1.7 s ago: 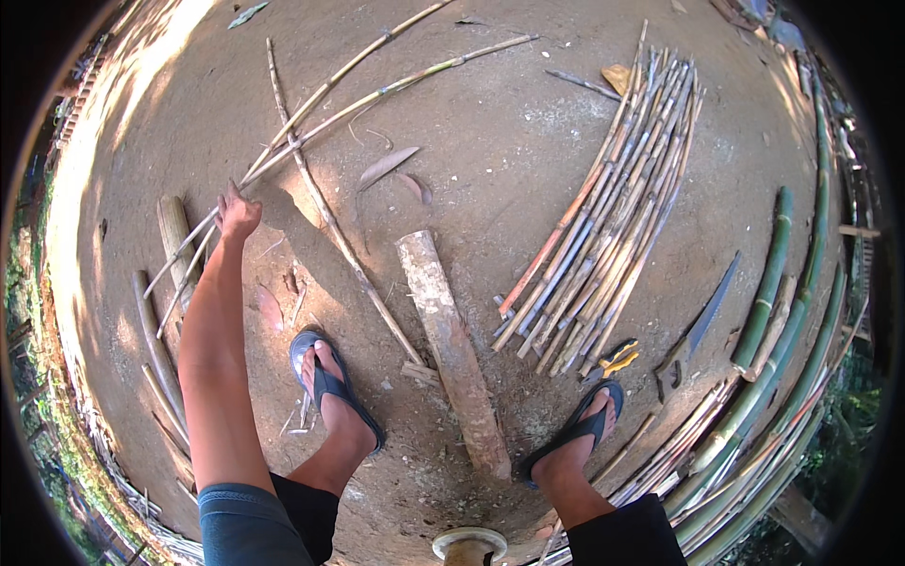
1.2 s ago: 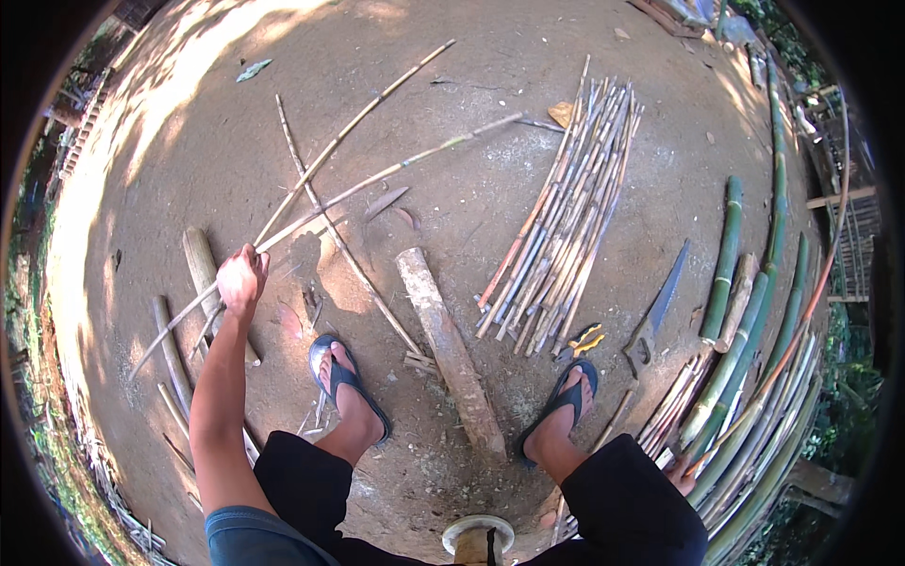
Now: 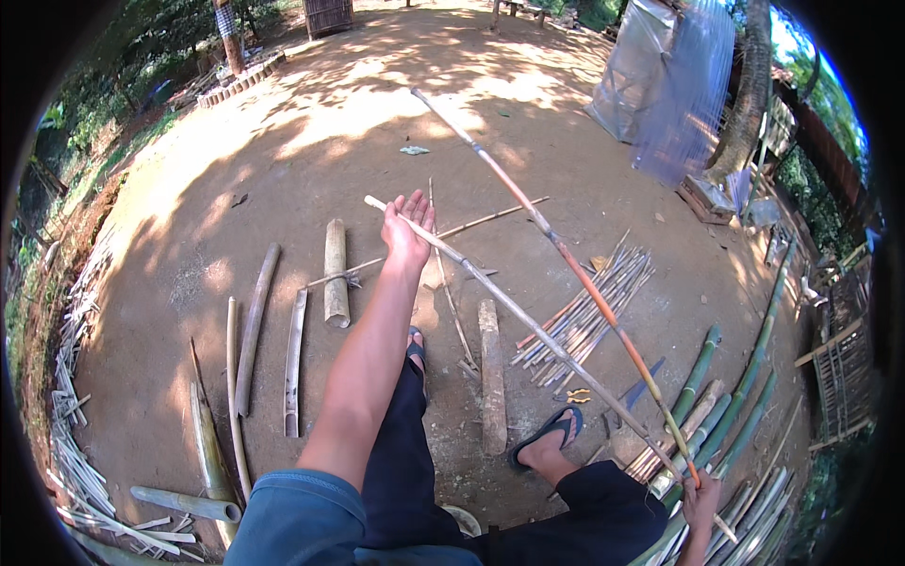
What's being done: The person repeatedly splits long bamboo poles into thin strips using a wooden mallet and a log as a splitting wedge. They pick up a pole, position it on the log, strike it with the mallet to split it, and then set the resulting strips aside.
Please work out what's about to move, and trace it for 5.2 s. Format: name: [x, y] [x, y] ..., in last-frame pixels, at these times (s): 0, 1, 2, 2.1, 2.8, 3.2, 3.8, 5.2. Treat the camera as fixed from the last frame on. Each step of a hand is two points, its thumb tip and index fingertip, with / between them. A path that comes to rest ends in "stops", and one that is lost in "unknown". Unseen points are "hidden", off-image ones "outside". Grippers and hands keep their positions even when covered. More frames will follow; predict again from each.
orange-tinted thin bamboo stick: [554, 238] [518, 320] [505, 340] [503, 338] [436, 324] [432, 335] [406, 354] [413, 356]
thin bamboo pole with green node: [544, 337] [532, 348] [528, 362] [531, 365] [505, 343] [499, 340] [469, 358] [465, 359]
hand saw with wooden handle: [631, 398] [631, 398] [631, 398] [631, 398] [631, 398] [639, 395] [637, 405] [512, 402]
left hand: [389, 205]/[404, 196] [360, 201]/[375, 185] [335, 223]/[353, 215] [332, 224]/[350, 221] [509, 347]/[502, 330] [478, 338]/[472, 334] [459, 359]/[454, 355] [471, 355]/[463, 360]
right hand: [685, 475]/[694, 487] [688, 474]/[699, 486] [667, 453]/[673, 467] [664, 450]/[671, 463] [516, 340]/[526, 351] [604, 411]/[613, 404] [614, 432]/[620, 423] [513, 428]/[529, 404]

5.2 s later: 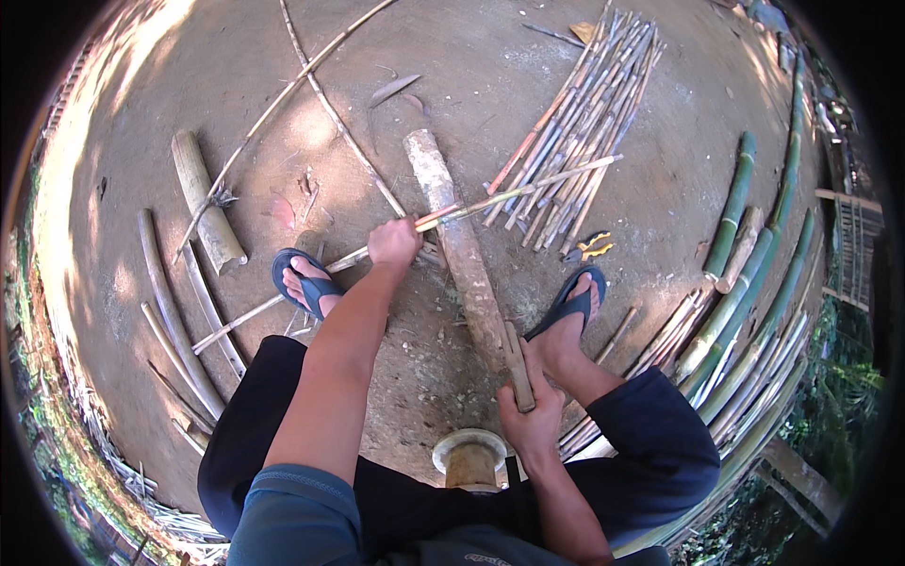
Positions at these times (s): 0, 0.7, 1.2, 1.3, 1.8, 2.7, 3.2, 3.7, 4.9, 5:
orange-tinted thin bamboo stick: [337, 263] [340, 262] [341, 262] [340, 262] [342, 259] [338, 251] [290, 306] [352, 247] stops
hand saw with wooden handle: [498, 304] [503, 318] [507, 323] [498, 296] [491, 279] [490, 282] [490, 276] [490, 268] [486, 286] [487, 279]
left hand: [416, 223]/[409, 230] [414, 227]/[406, 231] [415, 229]/[406, 230] [415, 230]/[406, 231] [411, 231]/[408, 232] [424, 217]/[422, 223] [432, 235]/[424, 237] [425, 228]/[420, 226] stops
right hand: [507, 386]/[526, 338] [512, 391]/[525, 346] [510, 395]/[529, 351] [503, 376]/[521, 332] [498, 358]/[513, 315] [497, 352]/[509, 312] [497, 343]/[508, 303] [495, 331]/[510, 293] [498, 358]/[513, 316] [498, 356]/[513, 313]

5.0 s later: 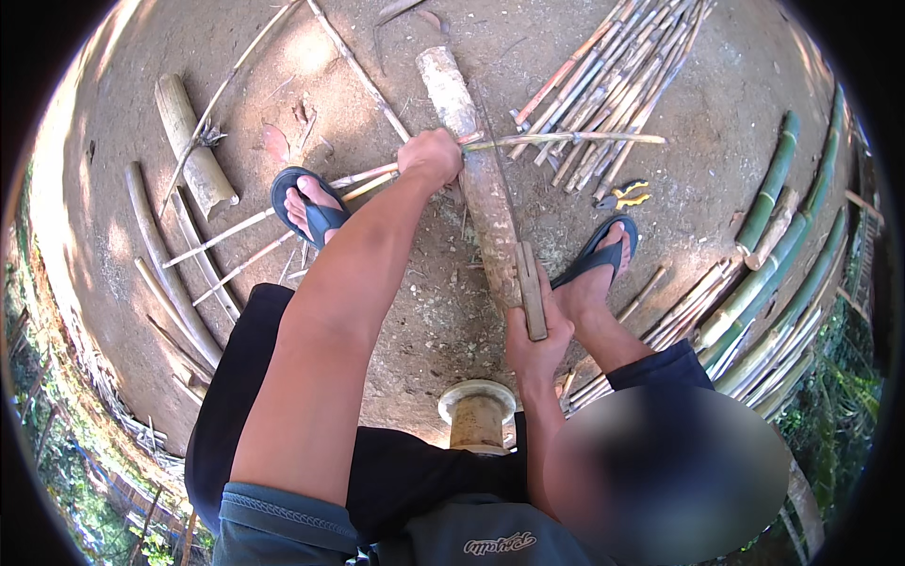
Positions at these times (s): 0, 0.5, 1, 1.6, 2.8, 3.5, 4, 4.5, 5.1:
orange-tinted thin bamboo stick: [351, 180] [350, 179] [350, 180] [349, 177] [291, 138] [118, 58] [86, 101] [776, 183] [664, 151]
thin bamboo pole with green node: [424, 158] [424, 159] [424, 159] [424, 150] [425, 74] [120, 50] [109, 94] [754, 182] [629, 189]
hand saw with wooden handle: [515, 224] [517, 243] [521, 273] [519, 264] [693, 203] stops
short bamboo offcut: hidden hidden hidden hidden hidden [749, 112] [688, 334] hidden hidden
left hand: [447, 157]/[440, 155] [447, 159]/[440, 156] [444, 160]/[438, 155] [444, 150]/[438, 148] [410, 80]/[408, 75] [489, 100]/[470, 104] [417, 129]/[404, 133] [651, 403]/[669, 399] [593, 348]/[626, 347]
right hand: [520, 312]/[541, 265] [522, 324]/[545, 279] [524, 343]/[545, 300] [520, 343]/[542, 301] [669, 138]/[698, 110] [602, 138]/[641, 138] [684, 345]/[680, 346] [688, 458]/[698, 397] [602, 391]/[575, 359]

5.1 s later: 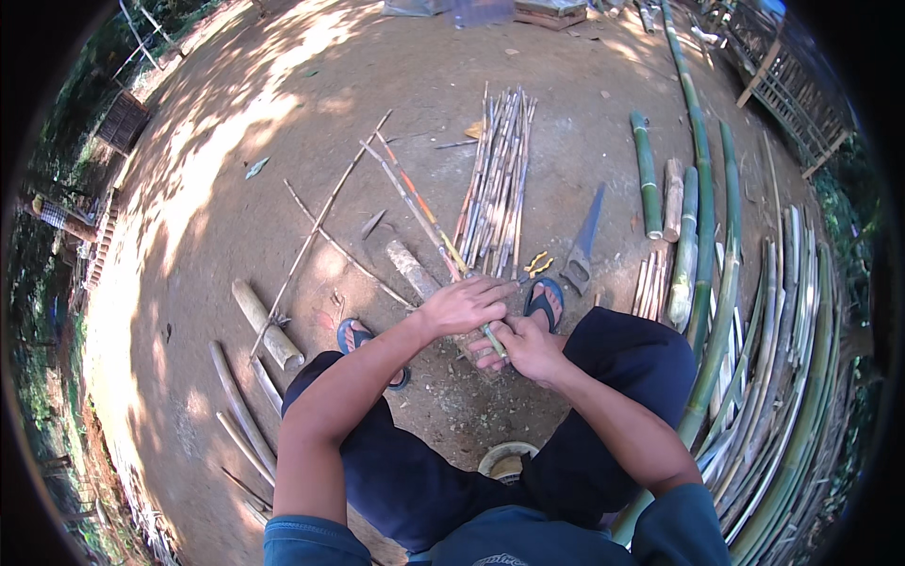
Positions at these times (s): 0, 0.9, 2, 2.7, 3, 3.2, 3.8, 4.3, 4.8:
orange-tinted thin bamboo stick: [428, 215] [627, 151] [656, 150] [602, 88] [460, 45] [329, 154] [304, 206] [339, 292] [252, 183]
thin bamboo pole with green node: [428, 233] [402, 207] hidden hidden hidden hidden hidden hidden hidden
thin pale bamboo pole: [314, 229] [314, 229] [314, 229] [320, 226] [431, 196] [460, 210] [408, 249] [326, 269] [324, 257]
left hand: [490, 315]/[506, 303] [418, 304]/[407, 286] [432, 206]/[420, 200] [286, 282]/[280, 289] [317, 234]/[315, 238] [336, 230]/[332, 234] [195, 288]/[199, 261] [175, 317]/[176, 294] [180, 307]/[187, 286]
right hand: [493, 323]/[483, 326] [632, 252]/[606, 251] [671, 220]/[667, 210] [612, 159]/[619, 148] [530, 142]/[536, 145] [498, 185]/[514, 183] [554, 229]/[561, 227] [554, 261]/[548, 238] [561, 234]/[561, 222]

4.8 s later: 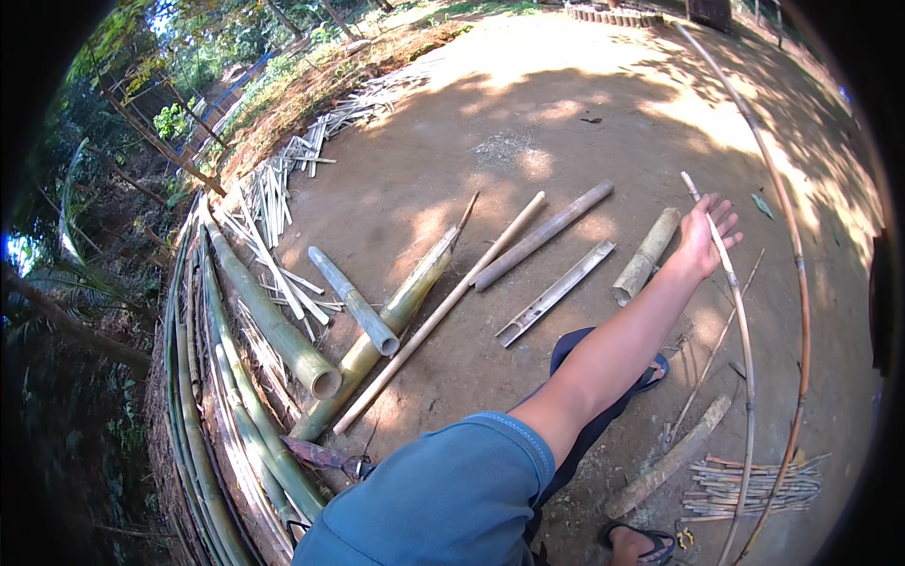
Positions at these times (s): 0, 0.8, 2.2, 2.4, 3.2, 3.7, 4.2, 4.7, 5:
orange-tinted thin bamboo stick: [799, 262] [742, 342] [738, 383] [737, 372] [726, 415] [730, 387] [732, 401] [700, 408] [704, 391]
thin pale bamboo pole: [748, 361] [736, 397] [731, 427] [731, 424] [730, 456] [739, 427] [740, 439] [720, 485] [744, 471]
left hand: [711, 196]/[720, 196] [680, 180]/[697, 179] [671, 176]/[690, 187] [670, 175]/[688, 187] [610, 150]/[635, 158] [643, 175]/[658, 179] [643, 167]/[665, 167] [744, 393]/[775, 372] [712, 446]/[739, 431]
right hand: outside outside outside outside outside outside outside [715, 498]/[712, 500] [728, 447]/[724, 452]

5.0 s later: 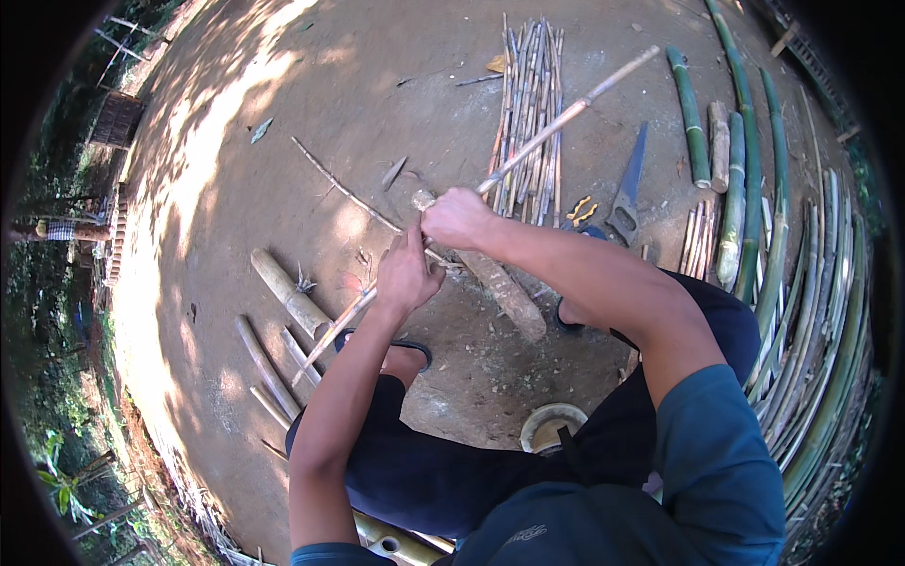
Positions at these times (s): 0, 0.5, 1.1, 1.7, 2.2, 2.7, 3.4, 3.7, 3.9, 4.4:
orange-tinted thin bamboo stick: [368, 290] [370, 280] [392, 312] [395, 304] [392, 304] [397, 295] stops
thin pale bamboo pole: [460, 208] [439, 213] [446, 255] [444, 257] [442, 258] [449, 247] stops
hand saw with wooden handle: [629, 188] [628, 170] [629, 171] [504, 239] [481, 258] [485, 257] [489, 262] [490, 263] [498, 271] [489, 262]
left hand: [436, 256]/[418, 219] [404, 244]/[398, 249] [434, 270]/[430, 274] [434, 268]/[434, 270] [435, 267]/[433, 270] [448, 251]/[443, 253] stops
right hand: [438, 231]/[447, 230] [593, 212]/[594, 194] [619, 217]/[629, 208] [536, 300]/[543, 298] [512, 307]/[522, 311] [518, 307]/[525, 313] [520, 313]/[524, 315] [520, 313]/[523, 314] [523, 320]/[526, 321] [516, 310]/[518, 311]

